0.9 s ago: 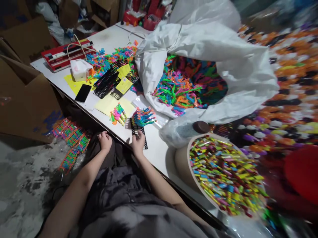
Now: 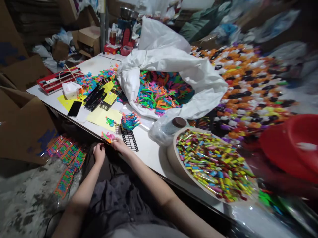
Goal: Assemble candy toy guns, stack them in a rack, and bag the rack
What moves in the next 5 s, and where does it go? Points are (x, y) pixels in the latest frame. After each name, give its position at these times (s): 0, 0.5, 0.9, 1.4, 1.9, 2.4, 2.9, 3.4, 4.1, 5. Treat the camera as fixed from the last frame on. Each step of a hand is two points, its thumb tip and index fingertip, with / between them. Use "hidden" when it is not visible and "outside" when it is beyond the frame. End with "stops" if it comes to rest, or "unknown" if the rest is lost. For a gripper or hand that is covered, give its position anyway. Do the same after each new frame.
orange candy toy gun: (106, 138) (117, 154) (136, 150) (145, 132) (143, 126) (138, 129) (133, 127) (133, 131) hidden hidden
pink candy toy gun: (111, 136) (110, 155) (112, 145) (110, 147) (107, 144) (116, 146) (120, 146) (115, 136) (123, 131) (126, 131)
left hand: (104, 147)/(105, 145) (116, 161)/(115, 157) (112, 150)/(109, 150) (110, 148)/(108, 149) (114, 149)/(107, 145) (110, 148)/(109, 150) (115, 147)/(114, 147) (118, 140)/(115, 139) (124, 132)/(122, 131) (125, 133)/(125, 131)
right hand: (110, 142)/(111, 142) (116, 159)/(116, 159) (132, 154)/(131, 154) (141, 131)/(144, 131) (137, 128)/(139, 128) (135, 131)/(136, 130) (134, 129)/(135, 126) (133, 134)/(134, 131) stops

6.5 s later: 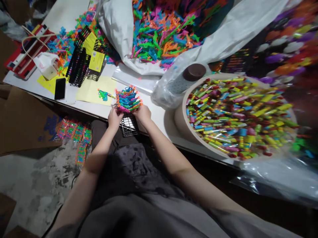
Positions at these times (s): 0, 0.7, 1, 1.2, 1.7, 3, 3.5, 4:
black plastic rack with toy guns: (128, 110) (128, 112) (126, 105) stops
pink candy toy gun: (124, 110) (123, 109) (122, 103) (120, 101) (120, 101) hidden hidden hidden
green and blue candy toy gun: (103, 95) (103, 95) (103, 95) (103, 95) (99, 98) (106, 136) stops
left hand: (122, 113)/(121, 109) (121, 114)/(120, 111) (119, 109)/(118, 106) (113, 105)/(115, 100) (107, 107)/(106, 106) (102, 141)/(104, 136) stops
right hand: (131, 111)/(133, 109) (132, 112)/(133, 110) (131, 108)/(133, 108) (132, 107)/(133, 109) (132, 106)/(133, 109) (202, 108)/(204, 100) (207, 107)/(210, 104) (207, 106)/(212, 103)

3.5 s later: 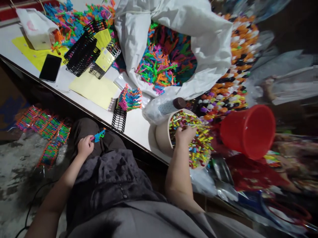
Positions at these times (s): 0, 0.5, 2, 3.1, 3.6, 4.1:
green and blue candy toy gun: (99, 136) (100, 136) (50, 46) (53, 80) (55, 98) (83, 133)
green toy gun: hidden hidden hidden hidden (151, 72) (148, 82)
candy tube with red cap: hidden hidden (184, 129) (190, 125) (180, 113) (166, 95)
left hand: (90, 142)/(93, 137) (91, 141)/(94, 137) (64, 70)/(45, 55) unknown
right hand: (180, 128)/(181, 126) (182, 128)/(185, 126) (178, 128)/(179, 127) (181, 123)/(184, 124) (154, 72)/(152, 81) (155, 89)/(163, 101)

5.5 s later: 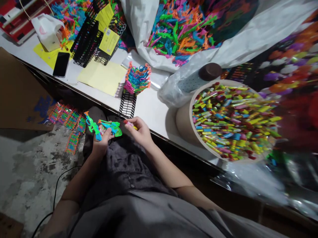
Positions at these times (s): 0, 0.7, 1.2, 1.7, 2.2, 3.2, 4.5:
green and blue candy toy gun: (93, 126) (99, 121) (107, 123) (110, 122) (117, 115) (127, 92) hidden
green toy gun: (115, 129) (115, 125) (152, 98) (139, 97) (138, 92) hidden hidden
candy tube with red cap: (131, 125) (124, 122) (142, 100) hidden hidden hidden hidden
left hand: (112, 127)/(110, 123) (114, 123)/(114, 120) (100, 127)/(99, 124) (103, 125)/(103, 124) (112, 116)/(110, 115) (121, 93)/(121, 91) (134, 103)/(132, 102)
right hand: (125, 125)/(126, 123) (120, 125)/(121, 124) (142, 99)/(145, 99) (139, 97)/(141, 97) (136, 95)/(139, 96) (134, 94)/(136, 95) (145, 99)/(144, 98)

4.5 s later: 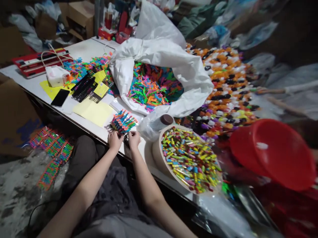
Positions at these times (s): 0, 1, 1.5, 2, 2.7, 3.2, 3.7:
black plastic rack with toy guns: (123, 128) (126, 130) (124, 131) (116, 127) (114, 126) (116, 129) (116, 129)
left hand: (120, 136)/(119, 135) (115, 132)/(114, 123) (114, 131)/(113, 121) (113, 133)/(108, 122) (109, 128)/(108, 127) (100, 135)/(100, 134) (90, 146)/(92, 145)
right hand: (129, 134)/(128, 133) (119, 137)/(121, 138) (118, 135)/(119, 136) (113, 138)/(110, 136) (119, 132)/(119, 131) (148, 140)/(145, 135) (177, 149)/(175, 146)

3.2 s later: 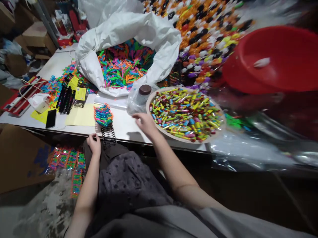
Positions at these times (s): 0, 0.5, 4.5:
left hand: (97, 136)/(96, 135) (94, 149)/(95, 147) (120, 161)/(112, 146)
right hand: (136, 120)/(131, 117) (168, 114)/(165, 113) (126, 140)/(128, 138)

